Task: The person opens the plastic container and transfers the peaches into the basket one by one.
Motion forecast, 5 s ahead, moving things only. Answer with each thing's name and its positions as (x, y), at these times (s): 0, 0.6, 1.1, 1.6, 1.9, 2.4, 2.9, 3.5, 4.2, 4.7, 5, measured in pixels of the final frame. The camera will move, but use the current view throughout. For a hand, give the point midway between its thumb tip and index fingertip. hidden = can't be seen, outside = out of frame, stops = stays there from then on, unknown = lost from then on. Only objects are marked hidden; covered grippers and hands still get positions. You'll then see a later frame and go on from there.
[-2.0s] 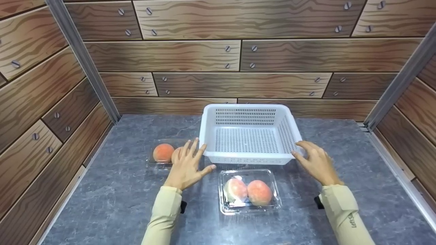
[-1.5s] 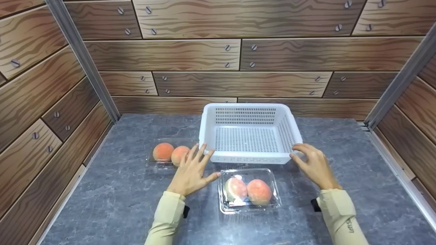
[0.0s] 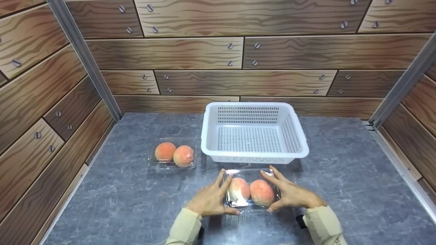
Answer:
right hand: (270, 192) (270, 192) (271, 193) (272, 197) (272, 199) (272, 198) (273, 196) (272, 195) (275, 196) (280, 194) (280, 195)

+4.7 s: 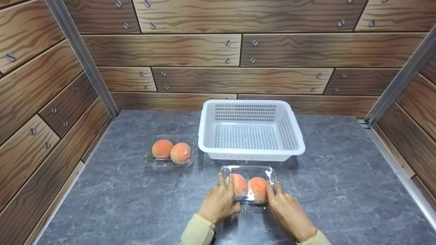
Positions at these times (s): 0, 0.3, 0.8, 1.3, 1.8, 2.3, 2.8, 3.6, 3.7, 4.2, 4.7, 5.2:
left hand: (241, 190) (240, 190) (238, 190) (236, 190) (235, 188) (235, 189) (236, 182) (232, 169) (233, 168) (230, 163) stops
right hand: (277, 191) (276, 191) (276, 191) (275, 191) (275, 191) (275, 192) (275, 185) (277, 170) (278, 169) (283, 167) (281, 164) (281, 164)

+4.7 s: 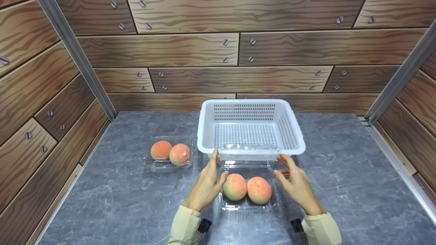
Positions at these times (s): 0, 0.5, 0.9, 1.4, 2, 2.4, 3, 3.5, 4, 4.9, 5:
orange-pink peach: (259, 190) (259, 190) (259, 190) (259, 190) (259, 190) (259, 190) (258, 190) (258, 190) (258, 190) (263, 183) (264, 182)
left hand: (228, 161) (229, 163) (226, 167) (230, 176) (231, 185) (232, 189) (233, 192) stops
right hand: (281, 164) (281, 164) (282, 168) (270, 179) (264, 185) (263, 188) (260, 190) (260, 191) (259, 191) (264, 184) (264, 183)

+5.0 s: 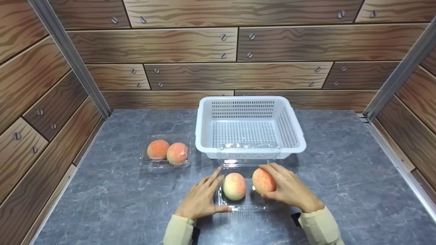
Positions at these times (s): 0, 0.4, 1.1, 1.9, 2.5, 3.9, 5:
orange-pink peach: (264, 181) (269, 179) (280, 177) (291, 167) (292, 158) (287, 139) (280, 118)
right hand: (265, 182) (270, 180) (280, 177) (291, 167) (292, 159) (288, 141) (282, 120)

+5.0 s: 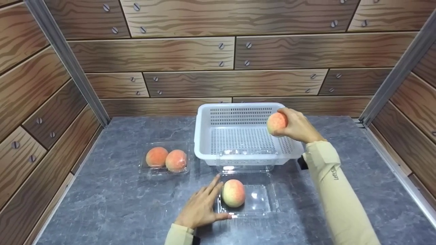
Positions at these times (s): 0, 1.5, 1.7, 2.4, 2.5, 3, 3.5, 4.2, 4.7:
orange-pink peach: (277, 124) (272, 142) (271, 144) (271, 149) stops
right hand: (280, 126) (276, 143) (277, 143) (276, 138) (276, 138) (279, 138) (281, 139) (287, 142) (285, 148)

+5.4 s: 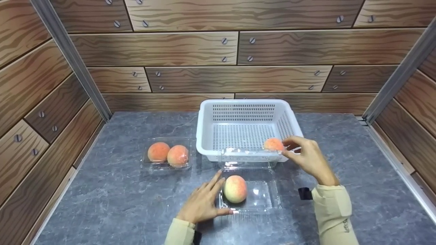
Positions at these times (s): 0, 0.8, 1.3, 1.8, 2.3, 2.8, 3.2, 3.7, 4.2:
right hand: (286, 150) (284, 157) (285, 160) (279, 165) (269, 167) (259, 169) (253, 171) (249, 175) (244, 183)

